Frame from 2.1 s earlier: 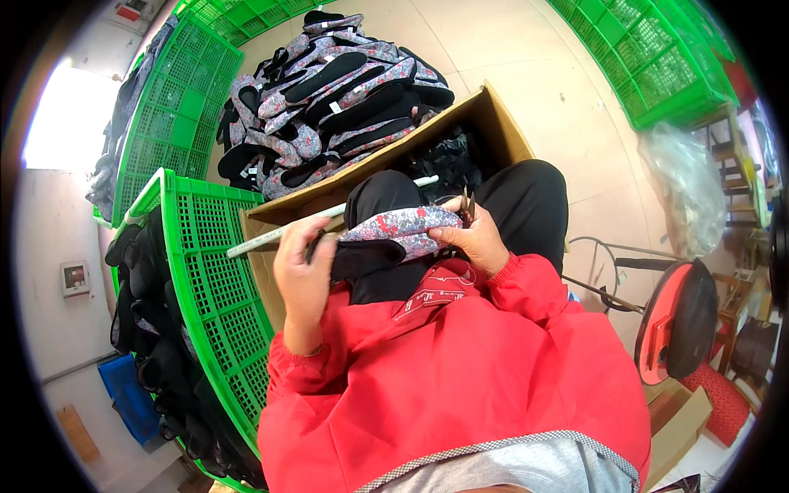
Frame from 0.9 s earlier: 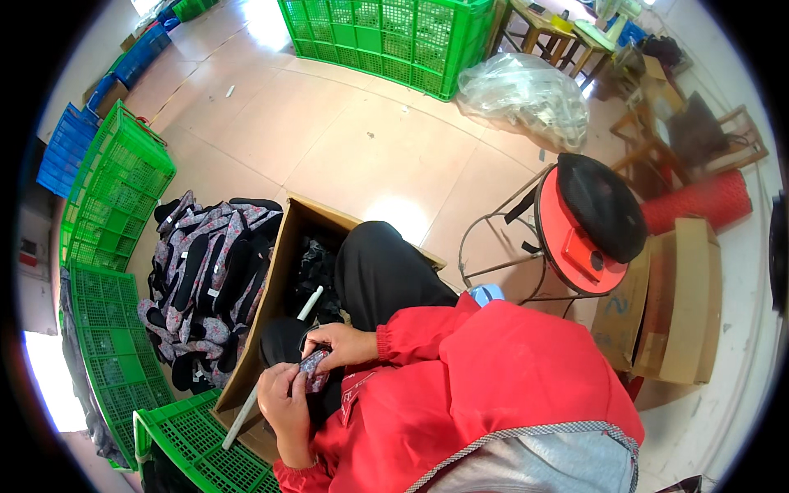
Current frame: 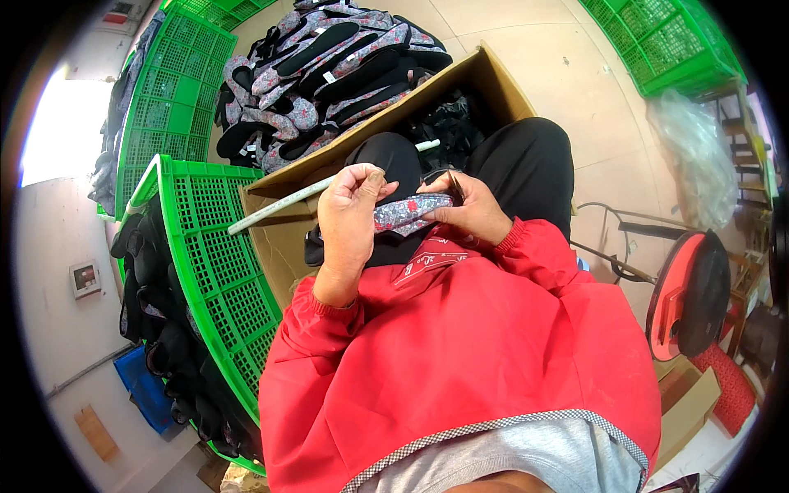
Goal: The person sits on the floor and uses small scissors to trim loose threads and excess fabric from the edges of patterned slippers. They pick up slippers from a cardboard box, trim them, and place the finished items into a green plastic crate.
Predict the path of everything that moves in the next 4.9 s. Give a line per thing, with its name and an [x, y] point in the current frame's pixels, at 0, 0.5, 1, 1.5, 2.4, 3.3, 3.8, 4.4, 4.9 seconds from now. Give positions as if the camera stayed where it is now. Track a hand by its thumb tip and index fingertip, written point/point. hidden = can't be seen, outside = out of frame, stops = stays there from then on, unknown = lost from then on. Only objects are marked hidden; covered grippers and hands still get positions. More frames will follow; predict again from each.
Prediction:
black and floral fabric slipper: [387, 218] [396, 193] [389, 213] [389, 212] [395, 211] [397, 170] [472, 129] [441, 171] [418, 186]
small dark thread scissors: [454, 190] [465, 168] hidden hidden hidden [484, 150] [541, 128] [486, 175] [452, 190]
left hand: [377, 173]/[379, 170] [398, 215]/[398, 185] [386, 223]/[388, 189] [383, 224]/[382, 189] [384, 228]/[391, 197] [404, 217]/[417, 190] [467, 138]/[474, 127] [432, 175]/[443, 177] [410, 190]/[414, 193]
right hand: [427, 218]/[426, 194] [444, 175]/[438, 171] [445, 180]/[432, 199] [444, 181]/[433, 201] [443, 180]/[439, 200] [467, 163]/[453, 148] [514, 149]/[517, 123] [468, 205]/[469, 174] [440, 222]/[435, 196]

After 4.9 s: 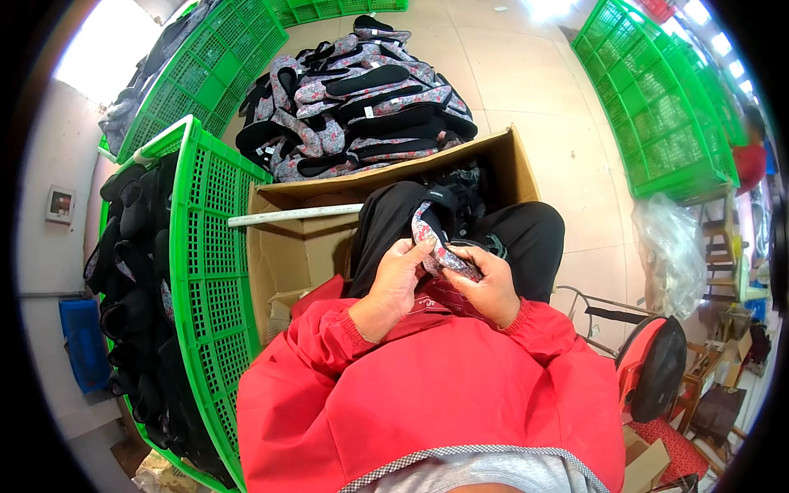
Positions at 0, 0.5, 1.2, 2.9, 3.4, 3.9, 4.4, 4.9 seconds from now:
black and floral fabric slipper: [436, 237] [424, 238] [414, 224] [398, 233] [407, 236] [412, 240] [414, 245] [408, 259]
small dark thread scissors: [466, 248] [440, 258] [422, 202] [422, 233] [452, 218] [479, 215] [453, 224] [441, 258]
left hand: [428, 238]/[429, 242] [408, 243]/[399, 246] [404, 228]/[395, 227] [368, 248]/[368, 235] [400, 247]/[393, 223] [394, 242]/[389, 221] [394, 220]/[393, 213] [398, 237]/[399, 233]
right hand: [448, 273]/[449, 250] [427, 274]/[427, 255] [409, 220]/[413, 215] [408, 231]/[406, 222] [436, 228]/[427, 213] [457, 218]/[454, 210] [432, 238]/[430, 216] [431, 257]/[418, 246]

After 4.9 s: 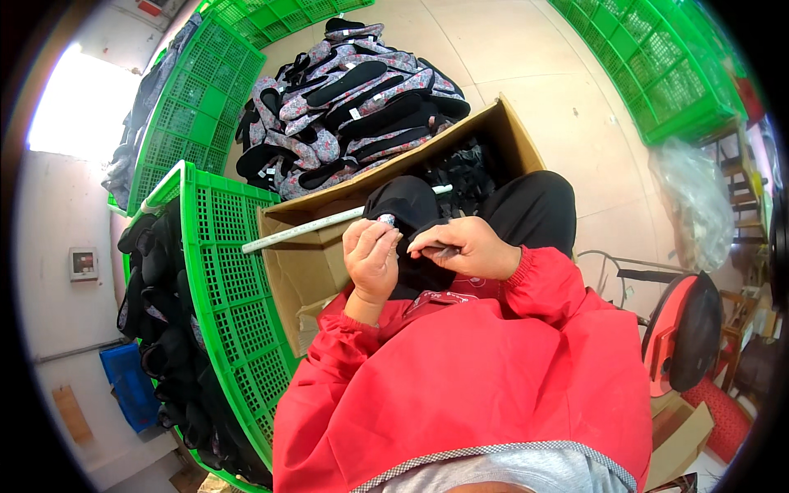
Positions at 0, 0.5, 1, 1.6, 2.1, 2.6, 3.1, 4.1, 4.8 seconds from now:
black and floral fabric slipper: [411, 256] [410, 247] [409, 250] [411, 251] [411, 252] [415, 244] [413, 239] [411, 243] [398, 231]
small dark thread scissors: [441, 251] [414, 215] [410, 219] [408, 217] [409, 218] [465, 210] [470, 210] [434, 214] [416, 206]
left hand: [398, 236]/[396, 233] [394, 224]/[389, 221] [394, 227]/[389, 223] [398, 226]/[391, 224] [399, 229]/[394, 225] [391, 213]/[386, 214] [403, 169]/[407, 169] [398, 222]/[391, 210] [371, 197]/[368, 199]
right hand: [430, 251]/[415, 243] [414, 226]/[421, 205] [415, 227]/[420, 213] [411, 224]/[417, 212] [412, 225]/[417, 214] [447, 216]/[446, 205] [454, 212]/[448, 203] [425, 234]/[429, 223] [407, 225]/[413, 216]

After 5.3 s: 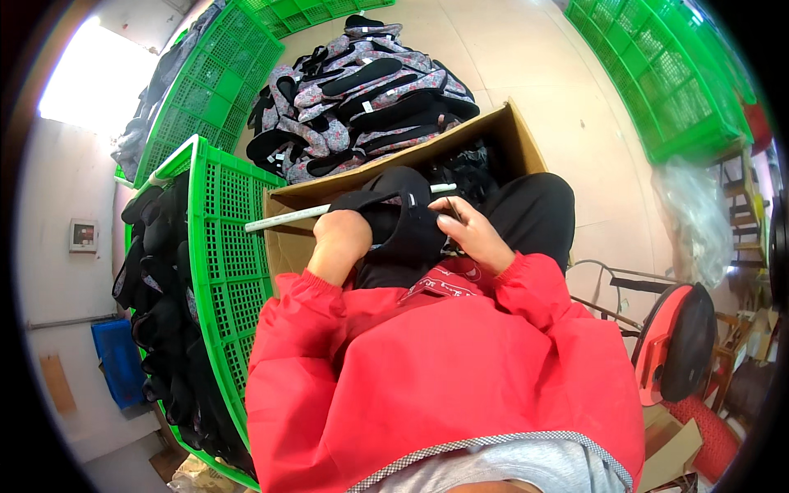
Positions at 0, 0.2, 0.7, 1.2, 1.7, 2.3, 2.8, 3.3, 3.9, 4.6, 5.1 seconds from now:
black and floral fabric slipper: [392, 224] [394, 238] [408, 253] [412, 255] [413, 249] [414, 253] [414, 253] [414, 253] [414, 253] [416, 248] [422, 242]
small dark thread scissors: [455, 213] [468, 225] [473, 222] [474, 223] [487, 221] [465, 221] [460, 219] [460, 220] [460, 219] [465, 231] [459, 230]
left hand: [356, 232]/[355, 234] [359, 253]/[355, 254] [422, 228]/[426, 220] [432, 232]/[429, 230] [443, 207]/[439, 212] [448, 200]/[449, 204] [451, 206]/[453, 208] [452, 206]/[454, 208] [456, 200]/[457, 205] [443, 173]/[445, 165] [447, 178]/[442, 173]
right hand: [439, 219]/[433, 208] [449, 235]/[442, 216] [458, 235]/[445, 224] [458, 236]/[447, 225] [467, 226]/[460, 214] [469, 229]/[466, 224] [465, 228]/[466, 227] [464, 229]/[465, 227] [464, 229]/[464, 227] [466, 236]/[464, 236] [462, 237]/[459, 237]

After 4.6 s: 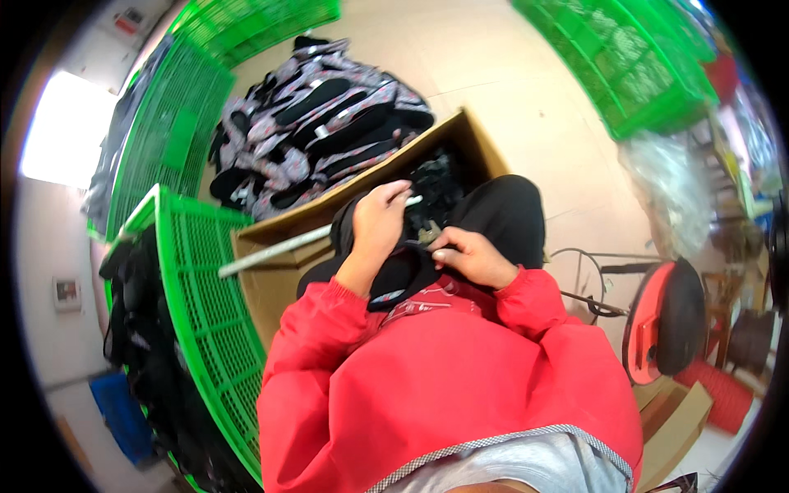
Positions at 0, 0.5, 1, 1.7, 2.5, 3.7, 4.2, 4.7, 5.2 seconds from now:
left hand: [403, 195]/[403, 185] [407, 200]/[401, 196] [412, 214]/[416, 198] outside [457, 492]/outside [448, 482]/[484, 458] [460, 482]/[494, 450] [464, 475]/[500, 447] [483, 461]/[484, 434]

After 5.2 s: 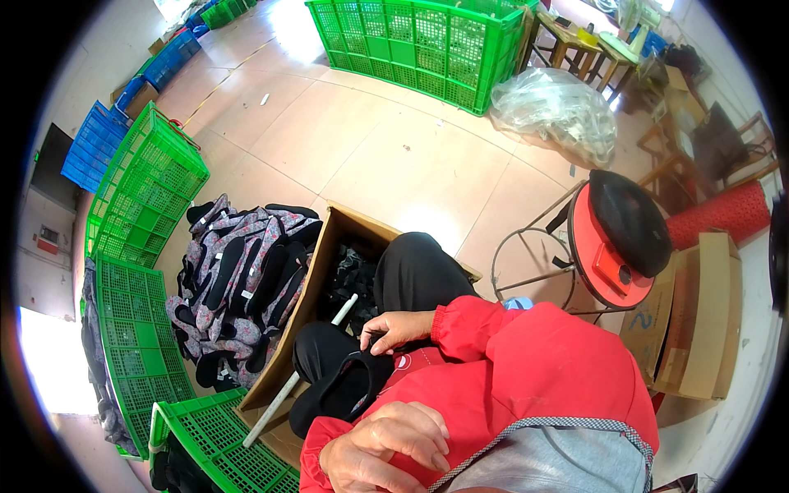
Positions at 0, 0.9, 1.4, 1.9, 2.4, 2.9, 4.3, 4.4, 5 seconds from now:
black and floral fabric slipper: [340, 389] [335, 392] [326, 381] [344, 389] [343, 400] [341, 404] [312, 373] [308, 372] [322, 318]
small dark thread scissors: [372, 339] [372, 340] [383, 339] [361, 317] [356, 343] [361, 348] hidden hidden [390, 318]
left hand: outside/[413, 491] [378, 386]/[366, 380] [383, 384]/[373, 381] [353, 440]/[353, 442] [362, 410]/[355, 392] [358, 377]/[356, 361] [273, 381]/[280, 348] [270, 381]/[277, 348] [395, 357]/[384, 353]
right hand: [374, 355]/[365, 351] [372, 348]/[367, 352] [381, 331]/[376, 332] [351, 326]/[346, 324] [356, 353]/[348, 355] [351, 358]/[343, 365] [379, 367]/[360, 359] [382, 369]/[361, 360] [375, 301]/[367, 332]

